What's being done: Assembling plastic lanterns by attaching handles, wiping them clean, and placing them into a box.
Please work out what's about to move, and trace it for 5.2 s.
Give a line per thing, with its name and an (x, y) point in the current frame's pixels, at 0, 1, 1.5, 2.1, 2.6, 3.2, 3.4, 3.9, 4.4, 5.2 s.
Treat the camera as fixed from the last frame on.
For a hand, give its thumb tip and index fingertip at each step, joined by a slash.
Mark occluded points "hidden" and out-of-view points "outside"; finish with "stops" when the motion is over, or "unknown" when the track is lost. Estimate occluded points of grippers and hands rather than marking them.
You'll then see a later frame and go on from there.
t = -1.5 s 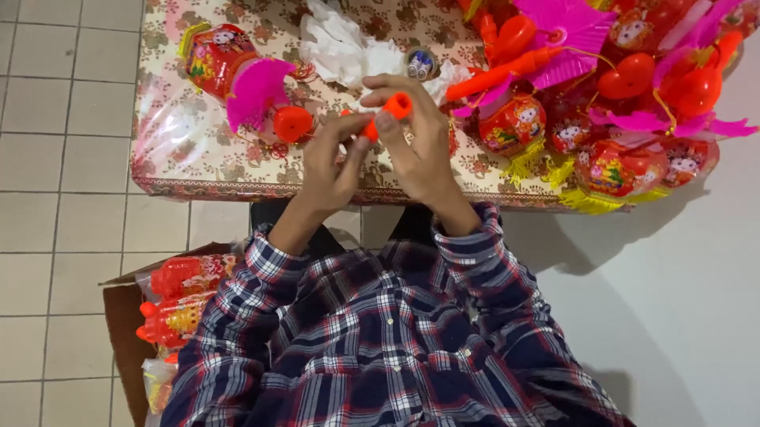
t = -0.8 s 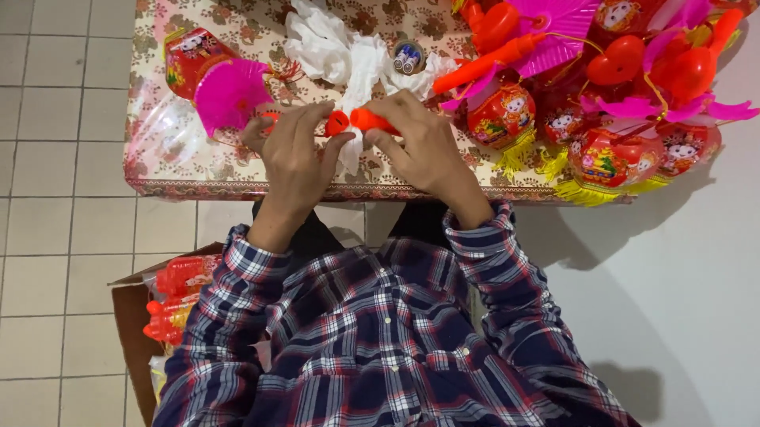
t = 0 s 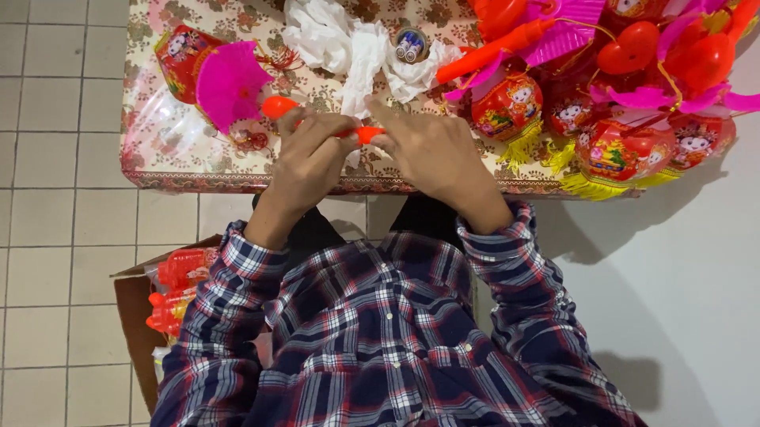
red lantern with pink roof: (199, 68) (199, 68) (199, 68) (199, 68) (199, 68) (201, 67) (187, 70) (191, 97) (194, 106) (220, 110)
orange-red handle tube: (375, 135) (390, 126) (381, 117) (379, 118) (379, 136) (374, 131) (359, 104) (252, 76) (253, 151) (253, 151)
crumpled white tissue: (354, 50) (354, 50) (354, 50) (354, 50) (354, 50) (354, 50) (354, 50) (354, 50) (321, 40) (350, 73)
left hand: (362, 136)/(355, 142) (359, 136)/(354, 131) (354, 133)/(348, 125) (356, 135)/(352, 127) (365, 144)/(365, 144) (222, 120)/(191, 35) (227, 101)/(156, 36) (160, 92)/(179, 78) (171, 98)/(174, 71) (213, 97)/(220, 95)
right hand: (377, 138)/(369, 102) (401, 118)/(402, 113) (425, 104)/(412, 112) (400, 120)/(404, 120) (398, 142)/(404, 153) (388, 134)/(386, 130) (381, 110)/(372, 98) (295, 91)/(284, 67) (327, 91)/(314, 45) (339, 112)/(336, 96)

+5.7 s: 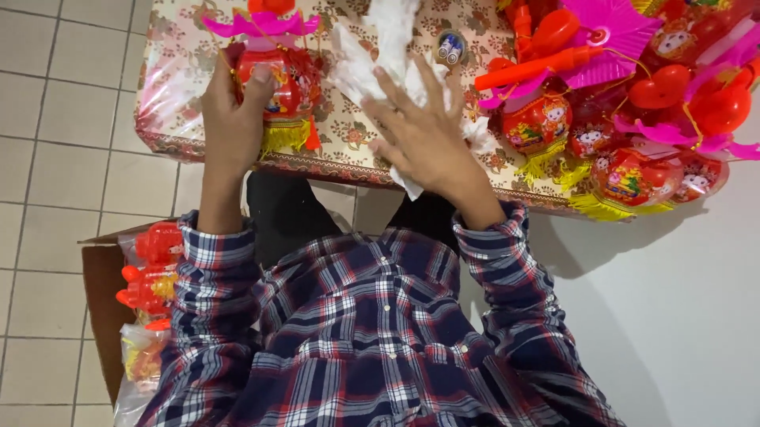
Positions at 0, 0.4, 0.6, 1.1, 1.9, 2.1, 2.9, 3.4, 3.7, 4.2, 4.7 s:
red lantern with pink roof: (275, 78) (277, 80) (277, 81) (280, 83) (291, 78) (300, 75) (302, 79) (326, 105) (322, 89) (329, 100) (305, 74)
crumpled white tissue: (386, 69) (403, 80) (413, 89) (424, 105) (384, 103) (368, 75) (352, 73) (383, 81) (374, 77) (407, 78) (364, 70)
left hand: (265, 68)/(265, 60) (264, 71)/(262, 59) (264, 73)/(261, 60) (266, 73)/(265, 55) (272, 76)/(267, 47) (284, 73)/(277, 34) (296, 93)/(272, 40) (288, 118)/(302, 45) (318, 119)/(295, 53) (326, 129)/(311, 72) (311, 100)/(300, 59)
right hand: (368, 143)/(363, 102) (380, 104)/(396, 77) (402, 98)/(409, 100) (387, 114)/(397, 103) (380, 117)/(388, 104) (362, 95)/(379, 73) (351, 96)/(350, 59) (380, 89)/(356, 84) (362, 139)/(364, 58) (421, 82)/(390, 84) (339, 130)/(345, 69)

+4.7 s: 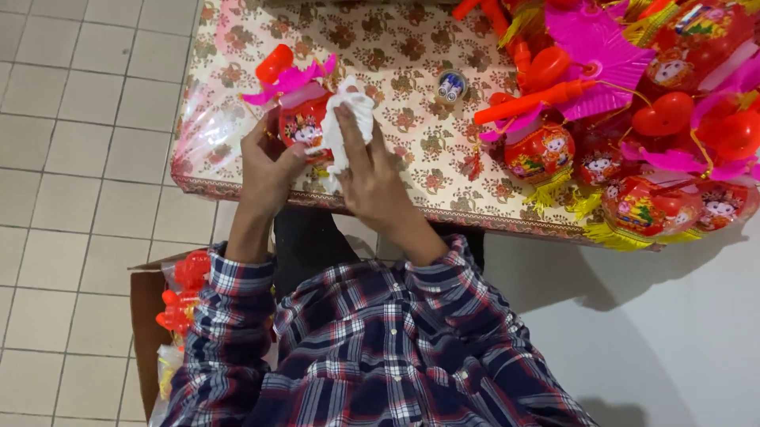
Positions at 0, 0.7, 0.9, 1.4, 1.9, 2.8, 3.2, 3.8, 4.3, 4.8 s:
red lantern with pink roof: (306, 121) (316, 136) (316, 142) (314, 138) (299, 143) (282, 137) (295, 142) (307, 150) stops
orange-red handle tube: hidden hidden hidden hidden hidden hidden hidden (330, 196) (343, 191) (347, 206)
crumpled white tissue: (349, 119) (356, 122) (357, 131) (357, 113) (345, 120) (335, 118) (340, 145) (337, 109) (323, 108) (329, 119)
left hand: (311, 144)/(304, 108) (321, 167)/(314, 121) (314, 160)/(313, 121) (289, 139)/(314, 113) (280, 144)/(288, 94) (242, 123)/(295, 104) (257, 133)/(260, 88) (281, 136)/(251, 85) (295, 148)/(246, 83) (323, 166)/(250, 89)
right hand: (337, 169)/(339, 115) (353, 145)/(356, 124) (349, 149)/(348, 135) (356, 143)/(355, 124) (336, 134)/(345, 113) (330, 117)/(329, 105) (345, 125)/(337, 102) (347, 146)/(336, 116) (348, 163)/(330, 123) (370, 155)/(335, 135)

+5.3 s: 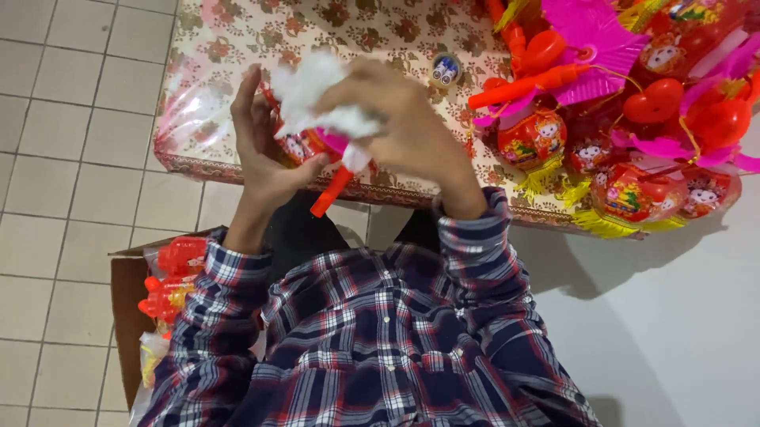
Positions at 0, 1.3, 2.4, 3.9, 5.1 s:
red lantern with pink roof: (299, 136) (316, 108) hidden hidden outside
crumpled white tissue: (318, 95) (400, 76) (401, 59) stops
left hand: (323, 150)/(255, 70) (266, 57)/(306, 36) unknown
right hand: (326, 131)/(317, 113) (370, 86)/(414, 17) unknown

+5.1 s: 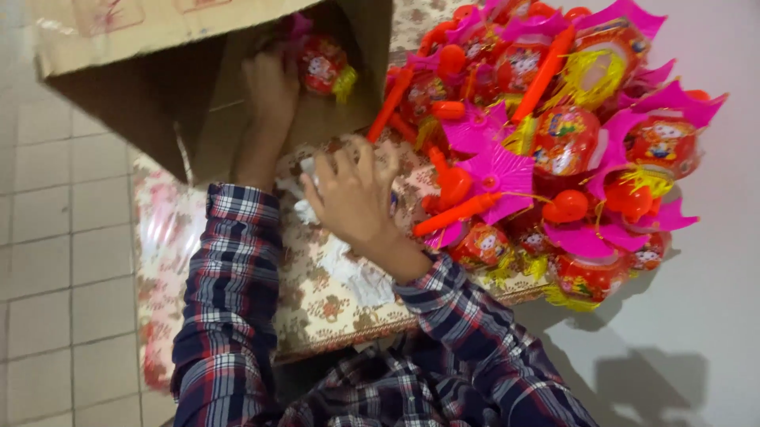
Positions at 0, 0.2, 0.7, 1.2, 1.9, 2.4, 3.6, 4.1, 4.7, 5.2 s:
red lantern with pink roof: (318, 62) (306, 70) (247, 139) (216, 285) (225, 291) (244, 294) (223, 282) stops
orange-red handle tube: hidden hidden hidden (330, 211) (371, 268) (374, 286) (373, 294) (381, 290) stops
left hand: (286, 54)/(294, 43) (253, 69)/(266, 57) (188, 174)/(188, 161) (171, 264)/(132, 274) (199, 261)/(216, 248) (255, 277)/(272, 285) (366, 306)/(352, 281) stops
right hand: (305, 174)/(319, 158) (306, 175)/(322, 159) (265, 209)/(291, 155) (318, 236)/(308, 189) (369, 279)/(359, 246) (379, 286)/(366, 270) (369, 305)/(364, 288) (377, 292)/(376, 276) stops

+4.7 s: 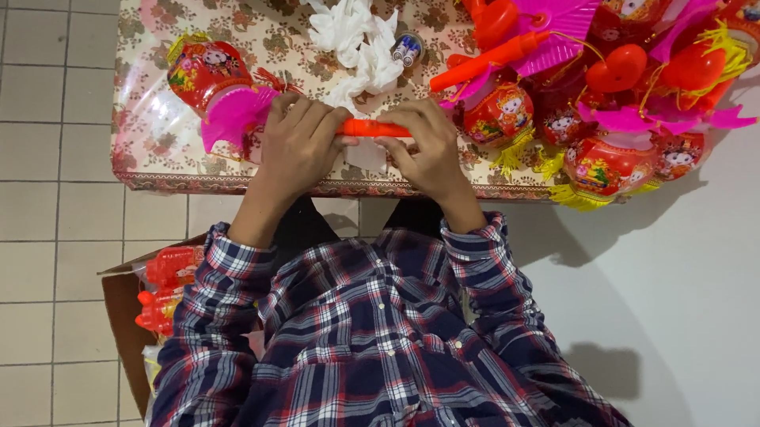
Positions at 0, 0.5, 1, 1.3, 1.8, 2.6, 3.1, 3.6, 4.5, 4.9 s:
orange-red handle tube: (380, 128) (376, 128) (374, 129) (376, 133) (386, 126) (379, 125) (339, 124) (352, 121) (344, 110) (344, 107)
blue and white battery: hidden hidden hidden hidden (405, 52) (405, 52) hidden hidden (362, 94) hidden
left hand: (360, 142)/(346, 113) (362, 139)/(349, 112) (362, 138)/(348, 110) (362, 135)/(355, 112) (353, 113)/(343, 97) (378, 124)/(371, 112) (344, 135)/(343, 105) (356, 128)/(354, 102) (351, 122)/(345, 89) (347, 122)/(342, 88)
right hand: (376, 134)/(378, 115) (376, 135)/(374, 116) (370, 137)/(370, 117) (361, 147)/(367, 113) (383, 134)/(388, 112) (377, 135)/(387, 112) (410, 74)/(406, 44) (411, 75)/(404, 41) (374, 96)/(384, 79) (376, 64)/(379, 71)

